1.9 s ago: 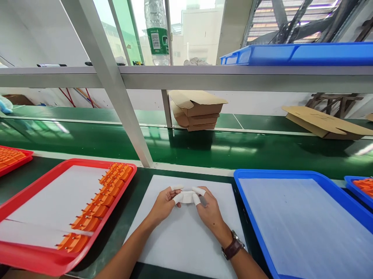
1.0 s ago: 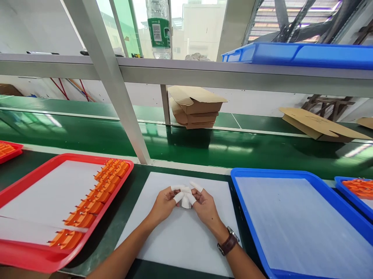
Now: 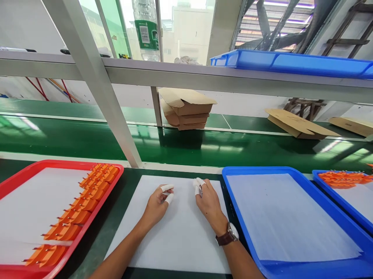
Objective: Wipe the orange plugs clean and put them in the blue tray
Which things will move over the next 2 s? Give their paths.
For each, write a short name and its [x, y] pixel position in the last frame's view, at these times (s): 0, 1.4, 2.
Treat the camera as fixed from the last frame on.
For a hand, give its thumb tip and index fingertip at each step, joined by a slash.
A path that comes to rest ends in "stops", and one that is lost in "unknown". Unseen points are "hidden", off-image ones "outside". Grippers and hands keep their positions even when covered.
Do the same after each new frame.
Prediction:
left hand: [173, 195]/[174, 187] [171, 204]/[178, 196] [168, 202]/[176, 200]
right hand: [197, 189]/[193, 184] [175, 207]/[180, 207] [180, 204]/[178, 201]

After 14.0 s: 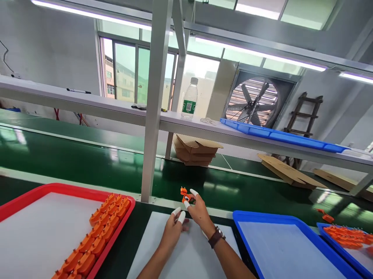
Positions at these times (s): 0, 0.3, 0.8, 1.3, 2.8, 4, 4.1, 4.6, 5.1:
small white wiping cloth: [212, 233] [212, 233] [212, 233] [212, 233] [212, 233] [212, 233] [212, 233] [212, 233] [204, 238]
orange plug: [185, 195] [190, 212] [199, 224] [203, 229] [196, 235] [192, 237] [192, 238] [193, 238] [191, 229]
left hand: [187, 213]/[184, 209] [194, 218]/[193, 213] [204, 235]/[201, 224] [200, 233]/[202, 226] [196, 244]/[192, 232] [195, 252]/[193, 239] [195, 251]/[193, 240] [198, 250]/[197, 239] [191, 238]/[190, 224]
right hand: [188, 203]/[189, 190] [194, 226]/[193, 209] [204, 230]/[202, 217] [204, 233]/[203, 221] [200, 242]/[196, 232] [199, 247]/[193, 238] [199, 247]/[193, 238] [199, 247]/[193, 235] [211, 243]/[201, 237]

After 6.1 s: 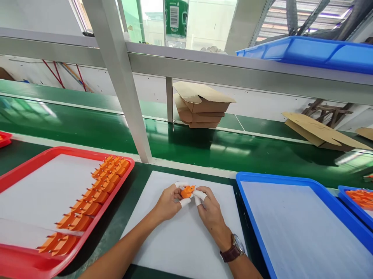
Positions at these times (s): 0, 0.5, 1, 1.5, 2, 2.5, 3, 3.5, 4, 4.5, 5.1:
orange plug: [187, 191] [190, 195] [189, 198] [191, 199] stops
left hand: [190, 199]/[189, 185] [192, 202]/[194, 189] [190, 204]/[193, 187] [190, 206]/[192, 184] [189, 204]/[196, 189] [189, 204]/[196, 191] [189, 205]/[196, 193] [190, 205]/[195, 191] [190, 204]/[194, 191] [191, 205]/[195, 192] [191, 206]/[195, 194]

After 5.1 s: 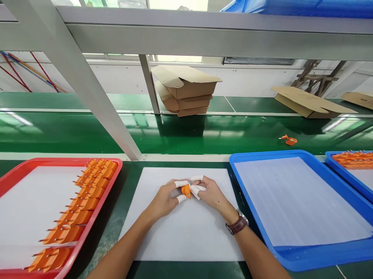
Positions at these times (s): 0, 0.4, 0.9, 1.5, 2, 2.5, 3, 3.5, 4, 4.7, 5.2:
small white wiping cloth: [196, 189] [196, 190] [196, 190] [195, 192] [196, 187] [195, 187] [195, 191] [197, 185] [195, 188] [195, 189] [200, 182]
right hand: [193, 190]/[189, 181] [194, 190]/[189, 181] [194, 191]/[190, 183] [194, 195]/[189, 182] [194, 187]/[192, 175] [193, 187]/[190, 175] [194, 193]/[189, 182] [195, 183]/[194, 172] [194, 189]/[190, 175] [193, 190]/[189, 177] [199, 179]/[198, 169]

